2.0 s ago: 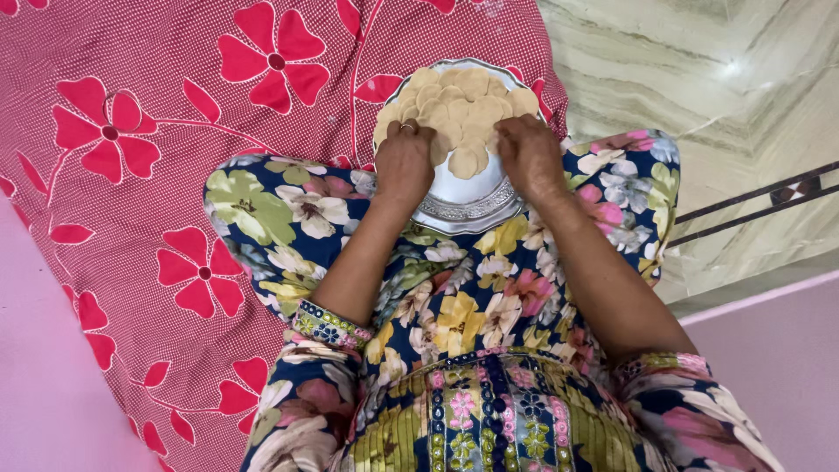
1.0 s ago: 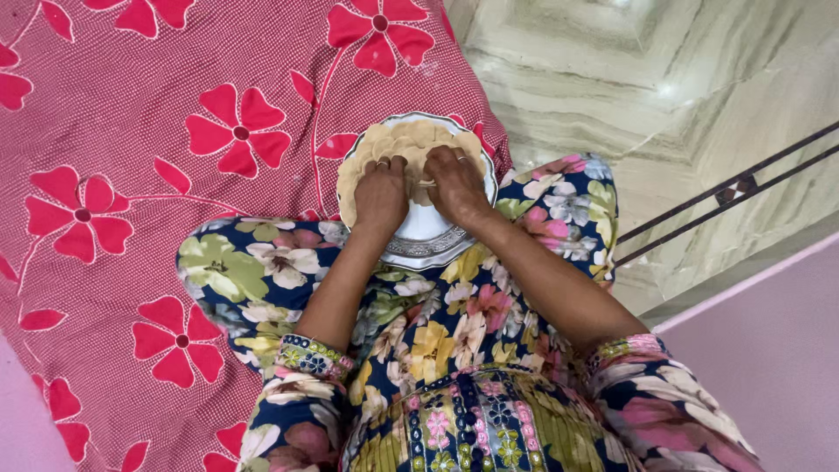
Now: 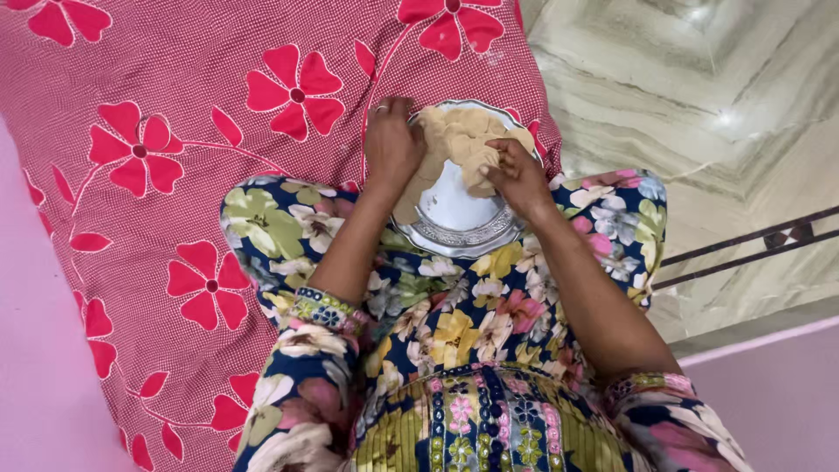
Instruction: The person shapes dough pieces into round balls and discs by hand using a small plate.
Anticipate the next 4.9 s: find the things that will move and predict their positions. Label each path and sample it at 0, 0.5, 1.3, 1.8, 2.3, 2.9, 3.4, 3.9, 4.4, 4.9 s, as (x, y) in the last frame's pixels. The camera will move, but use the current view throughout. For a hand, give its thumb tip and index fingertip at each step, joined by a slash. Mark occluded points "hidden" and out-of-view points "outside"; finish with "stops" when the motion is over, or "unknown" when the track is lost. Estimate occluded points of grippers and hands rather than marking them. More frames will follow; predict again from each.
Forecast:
bunch of flat beige dough discs: (468, 142) (472, 141) (461, 150) (470, 147) (482, 149) (483, 152) (456, 181) (449, 167) (449, 153) (451, 163)
left hand: (415, 124)/(410, 103) (438, 146)/(441, 134) (423, 141)/(432, 119) (459, 131)/(444, 117) (487, 164)/(483, 129) (487, 166)/(484, 115) (442, 203)/(455, 170) (457, 173)/(456, 138) (437, 183)/(440, 112) (451, 165)/(456, 127)
right hand: (482, 171)/(488, 144) (476, 172)/(477, 149) (495, 169)/(489, 139) (502, 157)/(514, 123) (513, 156)/(514, 124) (512, 158)/(515, 136) (493, 188)/(482, 165) (459, 189)/(459, 149) (488, 167)/(491, 121) (481, 161)/(480, 122)

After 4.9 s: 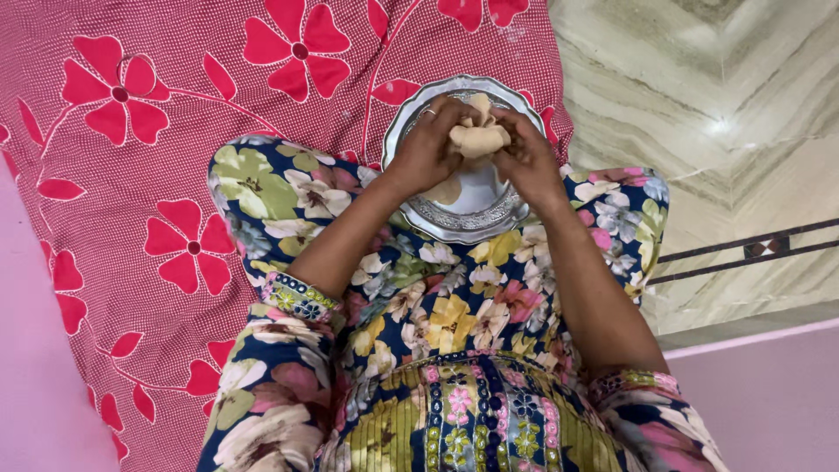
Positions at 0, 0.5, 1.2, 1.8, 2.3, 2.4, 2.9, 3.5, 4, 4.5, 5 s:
bunch of flat beige dough discs: (469, 155) (480, 140) (480, 140) (480, 140) (480, 140) (480, 140) (480, 140) (480, 140) (475, 117) (495, 175) (502, 182)
beige dough ball: (477, 138) (490, 132) (473, 162) (476, 168) (453, 120) (445, 117) (477, 134) (513, 153) (566, 132) (569, 162) (551, 129)
left hand: (461, 156)/(471, 116) (490, 132)/(494, 101) (469, 128)/(492, 132) (447, 111)/(499, 110) (473, 120)/(480, 96) (467, 115)/(474, 104) (525, 168)/(537, 128) (448, 91)/(460, 71) (476, 145)/(471, 95) (488, 169)/(503, 145) (499, 170)/(513, 154)
right hand: (492, 154)/(496, 113) (506, 149)/(499, 120) (476, 141)/(483, 121) (483, 133)/(468, 151) (532, 129)/(503, 111) (501, 140)/(486, 122) (536, 106)/(479, 101) (524, 122)/(505, 138) (586, 111)/(556, 109) (596, 111)/(574, 145) (583, 110)/(558, 106)

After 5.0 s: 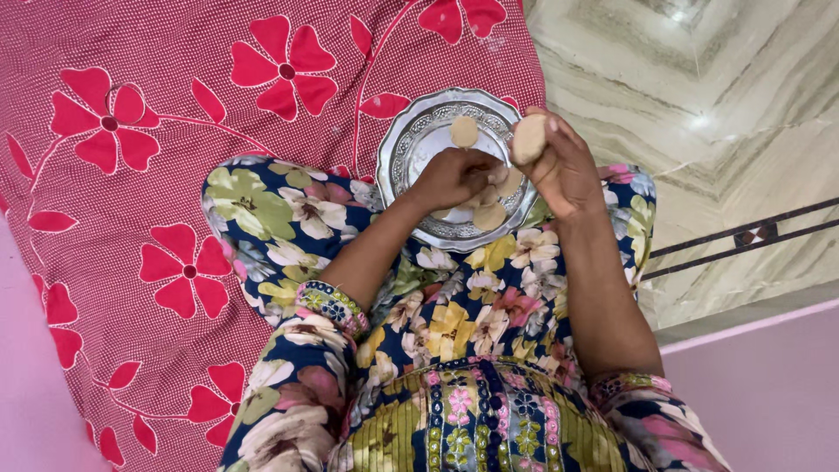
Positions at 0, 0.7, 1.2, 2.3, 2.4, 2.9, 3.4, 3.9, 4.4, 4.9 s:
bunch of flat beige dough discs: (485, 191) (470, 213) stops
beige dough ball: (530, 138) (455, 136) (426, 142) (439, 150) (451, 166) hidden hidden hidden hidden hidden
left hand: (484, 180)/(497, 165) (468, 130)/(472, 113) (426, 104)/(428, 130) (442, 105)/(438, 131) (460, 132)/(461, 148) (506, 145)/(494, 94) (502, 159)/(506, 118) (488, 146)/(480, 154) (519, 179)/(511, 130) (496, 152)/(495, 108)
right hand: (558, 118)/(535, 116) (499, 127)/(476, 124) (479, 148)/(473, 131) (478, 168)/(470, 156) (488, 152)/(481, 140) (506, 134)/(463, 122) (484, 146)/(463, 153) (537, 135)/(471, 141) (523, 127)/(466, 120) (498, 154)/(462, 148)

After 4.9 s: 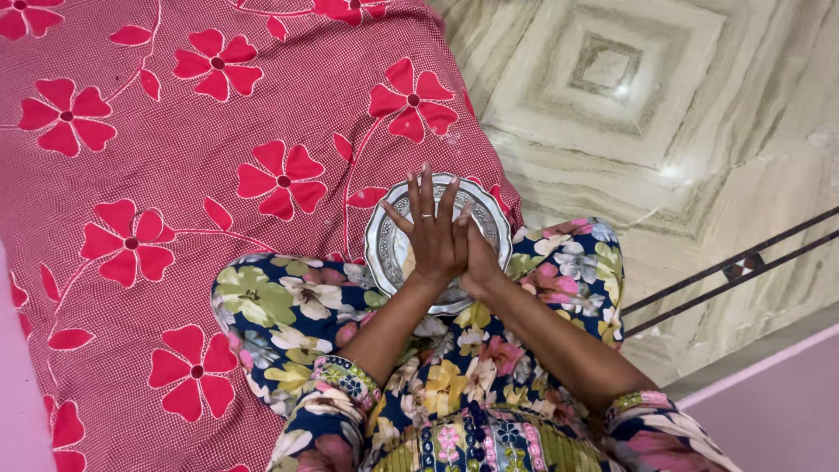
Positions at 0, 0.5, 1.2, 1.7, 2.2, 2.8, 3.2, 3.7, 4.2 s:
beige dough ball: hidden (483, 237) hidden hidden (459, 217) (451, 242) (445, 259) (466, 252) (460, 270)
left hand: (462, 211)/(456, 177) (469, 230)/(471, 200) (461, 221)/(465, 231) (451, 204)/(439, 169) (459, 216)/(453, 191) (470, 234)/(476, 230) (433, 196)/(412, 163) (435, 203)/(449, 203) (467, 260)/(490, 251)
right hand: (470, 214)/(441, 214) (505, 186)/(472, 212) (484, 193)/(452, 202) (449, 222)/(431, 217) (484, 203)/(453, 207) (501, 193)/(467, 189) (465, 233)/(430, 232) (473, 230)/(465, 250) (485, 266)/(458, 262)

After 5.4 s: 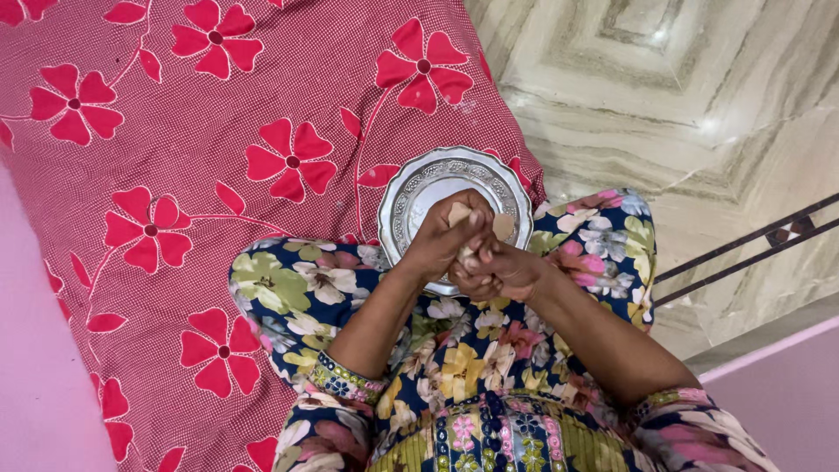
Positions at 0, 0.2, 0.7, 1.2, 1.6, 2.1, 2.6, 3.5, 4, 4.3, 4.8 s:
bunch of flat beige dough discs: (434, 239) (434, 239) (434, 239) (434, 239) (434, 239) (434, 239) (434, 239) (424, 228) (453, 223) (450, 231) (477, 206)
beige dough ball: (465, 232) (459, 228) (474, 213) (447, 219) (442, 221) (465, 224) (486, 226) (397, 195) (401, 191) (404, 188) (408, 184)
left hand: (486, 219)/(494, 218) (446, 177)/(463, 216) (452, 193)/(464, 195) (441, 173)/(457, 197) (407, 164)/(426, 174) (492, 222)/(489, 187) (456, 198)/(459, 168) (371, 156)/(388, 180) (428, 174)/(428, 175) (430, 180)/(430, 180) (443, 183)/(444, 176)
right hand: (469, 261)/(467, 273) (454, 253)/(471, 264) (501, 226)/(473, 231) (455, 248)/(459, 259) (454, 246)/(460, 220) (508, 190)/(459, 185) (510, 189)/(489, 229) (436, 258)/(419, 234) (480, 247)/(460, 211) (471, 246)/(445, 236) (484, 215)/(478, 183)

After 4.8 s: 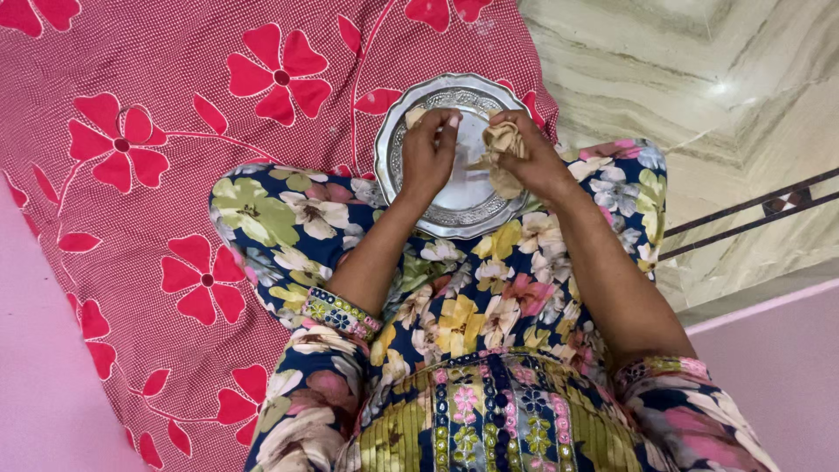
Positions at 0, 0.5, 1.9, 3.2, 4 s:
bunch of flat beige dough discs: (502, 152) (479, 164) (394, 108) (520, 183) (512, 157)
left hand: (453, 122)/(455, 113) (469, 140)/(470, 141) (357, 85)/(390, 78) (537, 193)/(530, 142) (469, 125)/(491, 103)
right hand: (495, 162)/(492, 124) (494, 183)/(472, 148) (499, 152)/(496, 145) (522, 134)/(483, 123) (530, 112)/(512, 130)

